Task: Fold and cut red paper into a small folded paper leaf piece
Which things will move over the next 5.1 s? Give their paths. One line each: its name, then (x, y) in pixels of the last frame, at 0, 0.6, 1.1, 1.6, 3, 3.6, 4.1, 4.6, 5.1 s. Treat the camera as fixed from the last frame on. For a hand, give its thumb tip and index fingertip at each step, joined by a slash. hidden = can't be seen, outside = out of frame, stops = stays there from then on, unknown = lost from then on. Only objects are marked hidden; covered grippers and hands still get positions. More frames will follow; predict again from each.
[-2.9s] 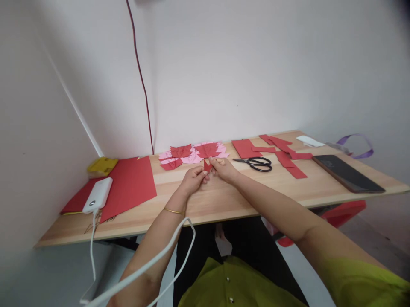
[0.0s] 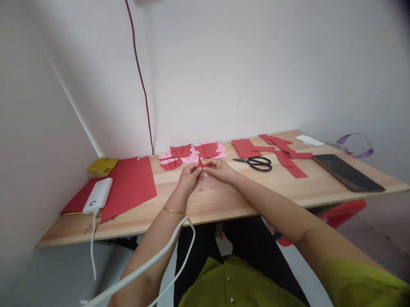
right hand: (203, 170)/(203, 169) (203, 169)/(202, 171) (204, 166)/(205, 164) (204, 167)/(208, 170) (204, 168)/(204, 166) (204, 167)/(204, 166) (208, 158)/(204, 167) (204, 168)/(203, 166) (204, 168)/(205, 168)

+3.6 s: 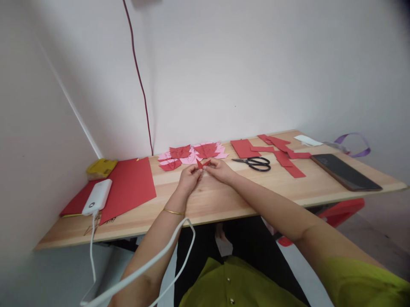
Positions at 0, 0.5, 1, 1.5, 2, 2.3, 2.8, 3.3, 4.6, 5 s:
right hand: (203, 168)/(203, 166) (207, 159)/(203, 167) (203, 169)/(202, 167) stops

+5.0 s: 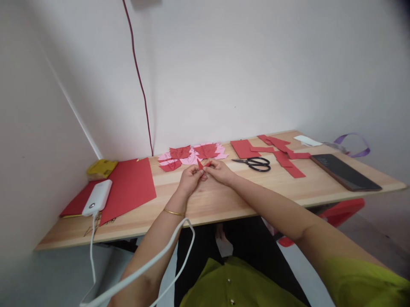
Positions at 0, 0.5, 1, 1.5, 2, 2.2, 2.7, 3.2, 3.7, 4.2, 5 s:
right hand: (204, 169)/(206, 169) (207, 168)/(204, 161) (207, 172)/(206, 173) (206, 173)/(206, 173) (206, 173)/(206, 173) (204, 172)/(207, 173) (212, 156)/(211, 162) (202, 170)/(204, 169) (205, 164)/(208, 167) (205, 164)/(207, 164) (203, 173)/(205, 174)

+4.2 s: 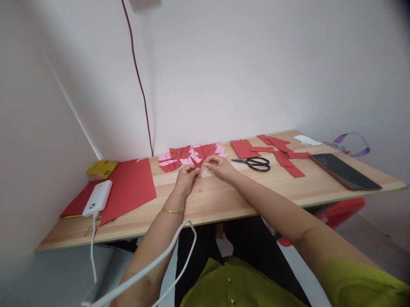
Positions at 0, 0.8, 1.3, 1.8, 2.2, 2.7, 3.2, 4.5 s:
left hand: (201, 170)/(197, 170) (202, 168)/(198, 171) (202, 169)/(199, 173) (201, 168)/(199, 172) (203, 169)/(200, 173) (205, 170)/(204, 175) (205, 173)/(201, 177) (202, 170)/(200, 171)
right hand: (206, 164)/(207, 164) (204, 173)/(206, 174) (202, 172)/(204, 176) (203, 169)/(205, 173) (204, 169)/(205, 172) (205, 166)/(209, 169) (204, 170)/(203, 171) (203, 170)/(205, 169)

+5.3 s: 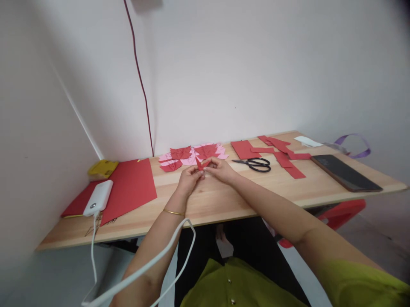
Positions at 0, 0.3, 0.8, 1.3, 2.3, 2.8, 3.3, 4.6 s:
small folded red paper piece: (201, 165) (202, 166) (203, 166) (204, 165) (203, 168) (201, 167) (202, 169) (201, 175)

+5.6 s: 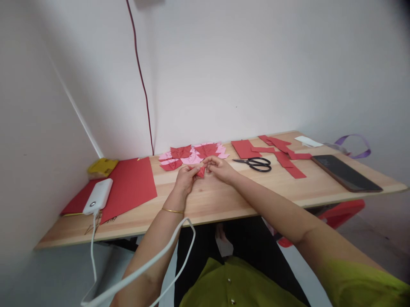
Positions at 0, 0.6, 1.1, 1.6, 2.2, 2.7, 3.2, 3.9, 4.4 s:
left hand: (202, 168)/(200, 170) (203, 168)/(202, 168) (205, 171)/(203, 169) (207, 173)/(205, 174) (207, 174)/(205, 174) (206, 173)/(204, 172) (203, 170)/(200, 172) stops
right hand: (208, 167)/(205, 165) (204, 169)/(207, 172) (205, 167)/(207, 170) (204, 168)/(206, 171) stops

